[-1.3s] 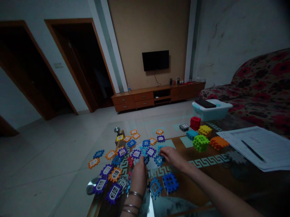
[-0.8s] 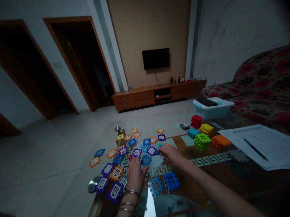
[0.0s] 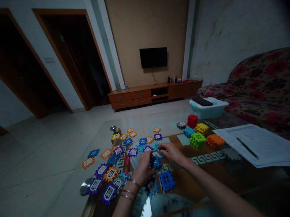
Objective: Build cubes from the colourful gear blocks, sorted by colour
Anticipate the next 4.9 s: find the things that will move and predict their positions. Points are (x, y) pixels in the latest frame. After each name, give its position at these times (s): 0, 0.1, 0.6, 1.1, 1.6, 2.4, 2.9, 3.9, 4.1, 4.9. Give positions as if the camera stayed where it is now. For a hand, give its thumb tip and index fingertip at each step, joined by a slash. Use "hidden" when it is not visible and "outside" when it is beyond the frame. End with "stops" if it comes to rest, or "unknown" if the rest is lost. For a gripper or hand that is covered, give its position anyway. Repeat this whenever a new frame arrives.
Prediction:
blue window gear tile: (155, 162) (156, 162) (150, 163) (143, 164) (142, 164) (155, 181) (156, 184) hidden hidden hidden
dark blue gear tile: (167, 180) (167, 180) (166, 180) (182, 160) stops
dark blue window gear tile: (143, 142) (143, 142) (143, 142) (143, 142) (143, 142) (143, 142) (143, 142) (143, 142) (142, 143) (180, 153)
left hand: (151, 170)/(154, 152) (153, 171)/(157, 154) (150, 172)/(151, 156) (142, 172)/(142, 157) (140, 172)/(140, 157) (153, 192)/(153, 170) (152, 197)/(159, 169) (153, 197)/(158, 186) (154, 196)/(159, 184) (130, 161)/(131, 154)
right hand: (161, 151)/(157, 150) (162, 151)/(157, 150) (171, 199)/(159, 177) (185, 167)/(174, 155) (169, 185)/(159, 168) (173, 190)/(163, 174) (189, 165)/(179, 156) (147, 148)/(141, 141) (146, 147)/(140, 144) (185, 155)/(174, 145)

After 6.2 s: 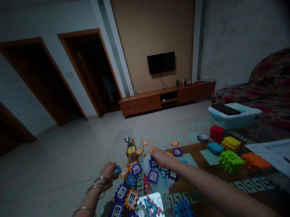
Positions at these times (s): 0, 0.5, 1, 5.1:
blue window gear tile: (117, 171) (180, 204) (185, 209) hidden
dark blue gear tile: (217, 184) (217, 184) (217, 184) (193, 153)
dark blue window gear tile: (153, 162) (212, 171) (214, 178) hidden
left hand: (114, 173)/(117, 169) outside/(172, 189) (173, 201)/(170, 183) unknown
right hand: (153, 164)/(152, 160) (212, 166)/(206, 165) (213, 172)/(207, 172) (199, 160)/(188, 153)

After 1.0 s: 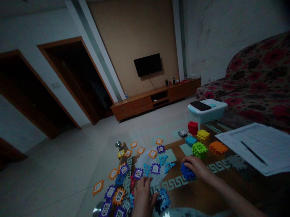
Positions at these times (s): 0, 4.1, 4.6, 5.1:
dark blue gear tile: (188, 172) (173, 150) (170, 141) (172, 140)
orange window gear tile: (153, 154) (153, 154) (153, 154) (147, 162)
right hand: (185, 164)/(182, 165) (178, 155)/(170, 150) (172, 143)/(166, 139) (149, 156)/(148, 152)

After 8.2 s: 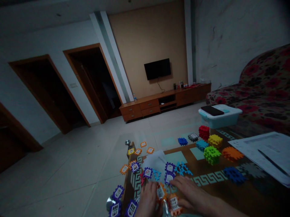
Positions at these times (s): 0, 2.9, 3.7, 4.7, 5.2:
orange window gear tile: (125, 169) (125, 169) (142, 161) hidden hidden
orange window gear tile: (138, 152) (138, 152) (138, 152) (142, 158) (144, 162)
right hand: (178, 204)/(169, 187) (142, 145)/(145, 147) (177, 206)/(168, 195) (189, 181)/(180, 173) (191, 177)/(183, 170)

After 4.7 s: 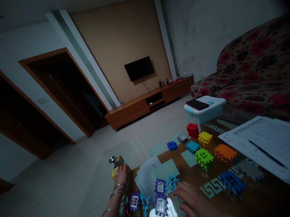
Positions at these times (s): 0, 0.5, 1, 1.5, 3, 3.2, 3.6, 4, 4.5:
orange window gear tile: (128, 181) (132, 185) outside outside (185, 156) (182, 158) stops
purple window gear tile: (135, 201) (135, 201) (135, 201) (135, 201) (135, 201) (135, 201) (135, 201) (132, 208) outside
left hand: (128, 169)/(128, 166) (131, 184)/(129, 176) outside/(165, 212) outside/(165, 210) (186, 165)/(178, 144) (164, 183)/(158, 165) outside unknown
right hand: (184, 208)/(172, 200) (186, 200)/(175, 190) (188, 204)/(176, 193) (192, 198)/(180, 187) unknown

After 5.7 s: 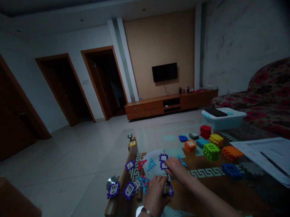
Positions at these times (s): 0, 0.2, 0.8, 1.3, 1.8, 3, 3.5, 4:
purple window gear tile: (164, 166) (165, 165) (168, 164) (170, 189) (168, 189) (169, 189) hidden hidden
purple window gear tile: (164, 158) (164, 158) (164, 158) (164, 158) (164, 158) (171, 160) (168, 185) hidden
purple window gear tile: (113, 189) (113, 189) (113, 189) (113, 189) (113, 189) (113, 189) (138, 187) (169, 183)
left hand: (170, 202)/(170, 179) (170, 204)/(172, 181) (172, 192)/(166, 173) (165, 178)/(169, 180) (129, 197)/(131, 178) (137, 180)/(139, 166) unknown
right hand: (167, 169)/(166, 168) (168, 163)/(166, 166) (171, 165)/(169, 158) (172, 185)/(171, 180) (172, 199)/(167, 186) (174, 157)/(169, 153) (172, 180)/(165, 177) (174, 169)/(169, 167)

